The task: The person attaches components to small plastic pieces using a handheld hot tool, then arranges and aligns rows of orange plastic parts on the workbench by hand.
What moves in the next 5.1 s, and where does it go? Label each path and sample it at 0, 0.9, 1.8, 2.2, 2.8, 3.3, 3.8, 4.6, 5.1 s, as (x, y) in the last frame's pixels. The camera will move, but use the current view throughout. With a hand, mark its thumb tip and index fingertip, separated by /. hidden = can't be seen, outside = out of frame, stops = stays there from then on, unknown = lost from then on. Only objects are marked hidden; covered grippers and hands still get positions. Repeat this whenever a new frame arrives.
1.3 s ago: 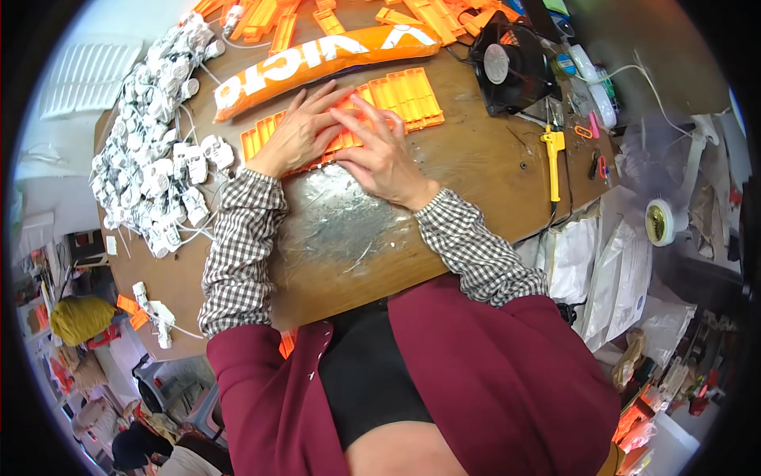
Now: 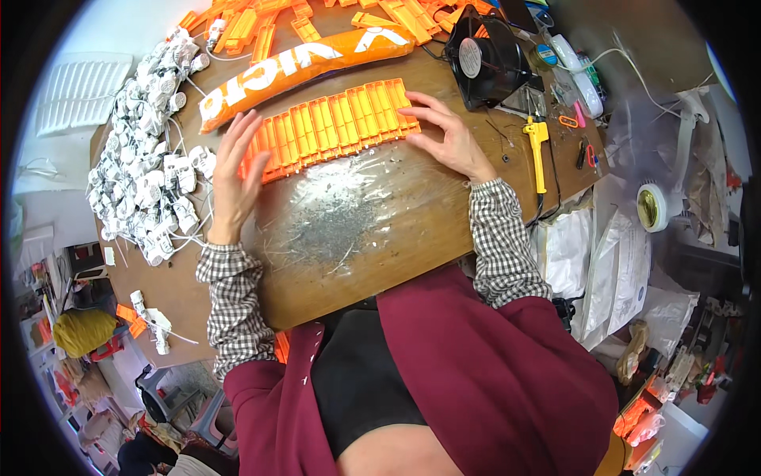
row of orange plastic parts: (329, 126) (316, 129) (301, 140) (301, 139) (315, 136) (313, 132) (319, 134) stops
single orange plastic part: hidden hidden hidden hidden hidden hidden (397, 11) (393, 2) (429, 89)
left hand: (270, 152)/(261, 118) (376, 118)/(394, 102) (253, 200)/(243, 161) (256, 192)/(251, 159) (202, 174)/(202, 162) (222, 154)/(221, 146) (218, 169)/(220, 164) stops
right hand: (409, 138)/(402, 113) (405, 129)/(398, 114) (274, 188)/(251, 161) (284, 183)/(264, 158) (410, 91)/(409, 85) (406, 95)/(406, 80) (400, 22)/(409, 15) outside (442, 103)/(455, 96)

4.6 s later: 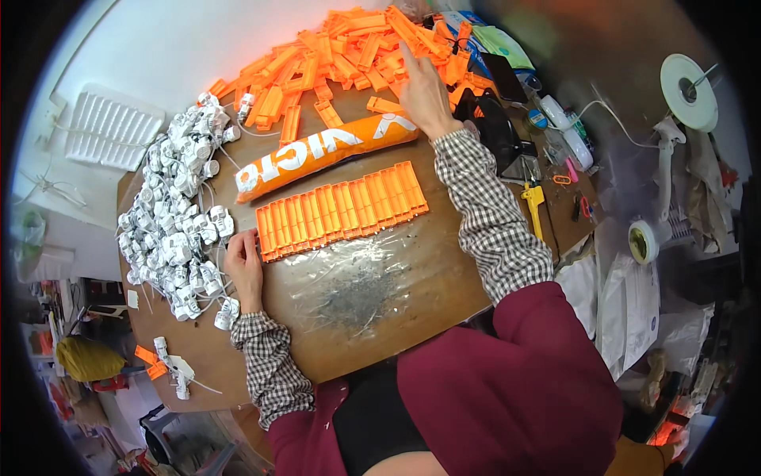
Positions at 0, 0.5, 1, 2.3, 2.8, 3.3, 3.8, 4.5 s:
row of orange plastic parts: (341, 211) (341, 211) (341, 211) (341, 211) (347, 217) (320, 192) (315, 196) (315, 196)
long orange bag with white lettering: (323, 149) (323, 149) (323, 149) (337, 162) (341, 179) (314, 154) (322, 154) (322, 154)
single orange plastic part: (402, 88) (436, 167) (429, 184) (429, 184) hidden hidden hidden hidden
bunch of white wired components: hidden hidden hidden hidden hidden hidden (196, 259) (237, 288)
left hand: (248, 234)/(253, 233) (244, 232)/(250, 230) (235, 229)/(247, 222) (266, 211)/(261, 168) (257, 210)/(245, 204) (231, 186)/(221, 184) (227, 304)/(184, 306) (259, 321)/(225, 309)
right hand: (406, 81)/(401, 49) (447, 178)/(458, 170) (436, 175)/(438, 173) (427, 156)/(421, 123) (435, 155)/(442, 143) (406, 131)/(418, 124) (188, 251)/(178, 228) (249, 288)/(240, 262)

